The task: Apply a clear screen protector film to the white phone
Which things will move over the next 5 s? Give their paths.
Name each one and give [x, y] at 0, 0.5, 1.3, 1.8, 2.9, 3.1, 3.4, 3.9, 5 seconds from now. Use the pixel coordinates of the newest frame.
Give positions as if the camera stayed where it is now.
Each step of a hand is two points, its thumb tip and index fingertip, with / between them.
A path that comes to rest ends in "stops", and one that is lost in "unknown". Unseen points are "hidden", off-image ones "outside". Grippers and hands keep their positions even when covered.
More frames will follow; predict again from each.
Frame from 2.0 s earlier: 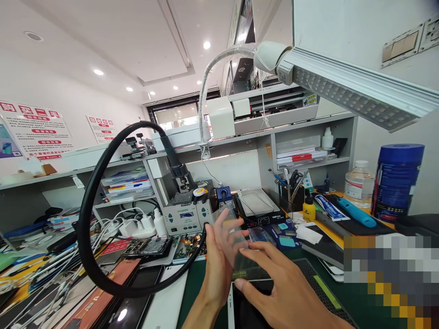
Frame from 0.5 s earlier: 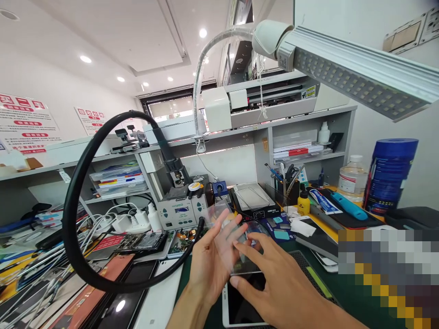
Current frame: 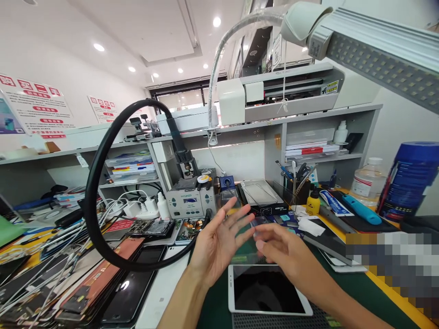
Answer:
clear screen protector film: [246, 228] [249, 227] [268, 237] [272, 231] [265, 260] [264, 260] [262, 250] [241, 227] [258, 200]
left hand: [223, 208]/[236, 198] [239, 220]/[248, 213] [263, 254]/[262, 270] [261, 259]/[260, 277] [270, 254]/[283, 303] [276, 272]/[267, 277] [255, 236]/[252, 253] [218, 209]/[229, 221] [202, 206]/[209, 210]
right hand: [257, 239]/[255, 231] [254, 241]/[253, 248] [269, 221]/[265, 228] [286, 205]/[282, 213] [269, 224]/[269, 228] [264, 231]/[266, 244] [256, 242]/[262, 267] [264, 230]/[268, 248] [285, 202]/[282, 204]

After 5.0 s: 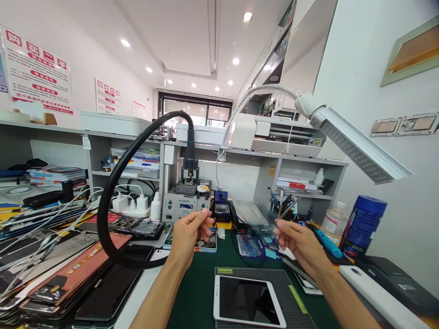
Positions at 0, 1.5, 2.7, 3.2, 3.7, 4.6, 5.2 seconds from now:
clear screen protector film: [254, 217] [251, 212] [253, 214] [253, 215] [254, 215] [255, 194] [208, 233]
left hand: [211, 211]/[213, 217] [214, 218]/[211, 224] [217, 219]/[214, 229] [217, 220]/[214, 229] [218, 220]/[215, 229] [223, 221]/[221, 229] [187, 206]/[203, 202]
right hand: [277, 222]/[273, 223] [269, 211]/[269, 211] [278, 223]/[280, 219] [278, 221]/[281, 217] [279, 216]/[282, 211] [276, 202]/[276, 203] [230, 237]/[229, 239]

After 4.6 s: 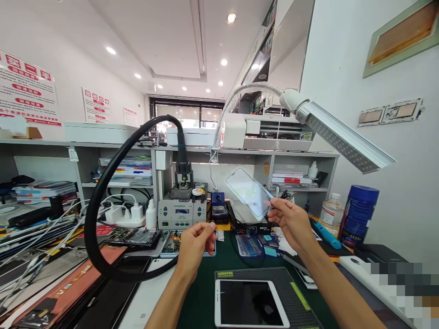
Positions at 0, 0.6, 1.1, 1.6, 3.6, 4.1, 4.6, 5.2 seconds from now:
clear screen protector film: [249, 193] [204, 238] [200, 240] [198, 242] hidden [151, 243] [154, 243] [157, 243]
white cleaning cloth: [286, 246] [286, 246] [286, 246] hidden hidden [288, 238] [266, 245] [250, 265]
left hand: [217, 224]/[217, 232] [180, 212]/[197, 206] [177, 219]/[191, 217] [177, 221]/[193, 218] unknown
right hand: [270, 199]/[270, 201] [226, 239]/[226, 242] [233, 230]/[233, 232] [249, 218]/[246, 219] unknown

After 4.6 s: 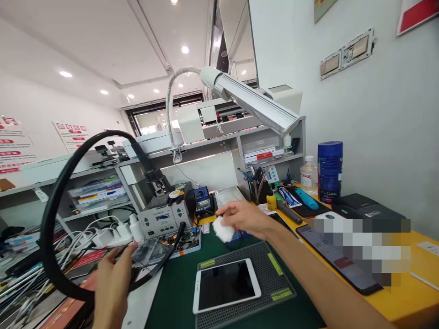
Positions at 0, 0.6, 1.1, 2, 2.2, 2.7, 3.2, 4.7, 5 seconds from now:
white cleaning cloth: [224, 229] [214, 250] [192, 241] [191, 243] [214, 237] [244, 282] [251, 293] [239, 275] [244, 287]
right hand: [220, 224]/[216, 216] [210, 252]/[205, 235] [202, 244]/[208, 245] [199, 241]/[209, 250] [220, 235]/[230, 246] [257, 297]/[242, 280] [265, 314]/[242, 292] [249, 300]/[238, 277] [250, 324]/[241, 282]

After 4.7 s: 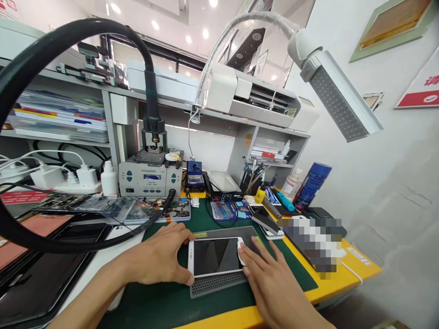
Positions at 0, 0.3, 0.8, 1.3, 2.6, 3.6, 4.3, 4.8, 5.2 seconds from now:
white cleaning cloth: [241, 250] [245, 260] [205, 275] [190, 251] [247, 263] [189, 253] [237, 243] [245, 250] [244, 267]
left hand: [193, 282]/[194, 245] [193, 283]/[193, 244] [176, 252]/[192, 244] [173, 247]/[192, 237] [182, 244]/[192, 247] [176, 239]/[192, 239] [180, 238]/[192, 244] stops
right hand: [246, 272]/[234, 251] [244, 290]/[240, 256] [197, 313]/[198, 272] [178, 290]/[185, 245] [247, 298]/[243, 259] [176, 287]/[183, 245] [234, 264]/[231, 235] [246, 279]/[239, 246] [243, 301]/[234, 263]

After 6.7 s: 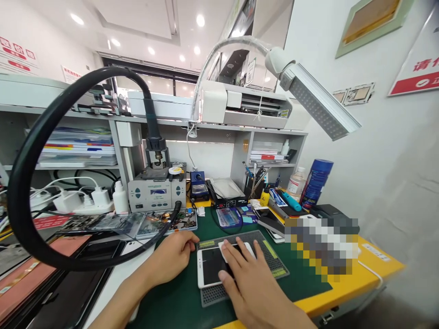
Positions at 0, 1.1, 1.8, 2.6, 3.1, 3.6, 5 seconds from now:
white cleaning cloth: [224, 249] [249, 276] [199, 262] [248, 246] [259, 264] [283, 270] [260, 199]
left hand: [188, 244]/[199, 245] [188, 247]/[200, 249] [187, 247]/[200, 248] [199, 292]/[210, 247] [205, 297]/[212, 246] [206, 298]/[208, 247] [168, 224]/[164, 220]
right hand: [221, 273]/[219, 246] [254, 308]/[240, 273] [188, 300]/[190, 265] [252, 267]/[243, 241] [262, 283]/[249, 264] [293, 265]/[274, 263] [261, 185]/[258, 194]

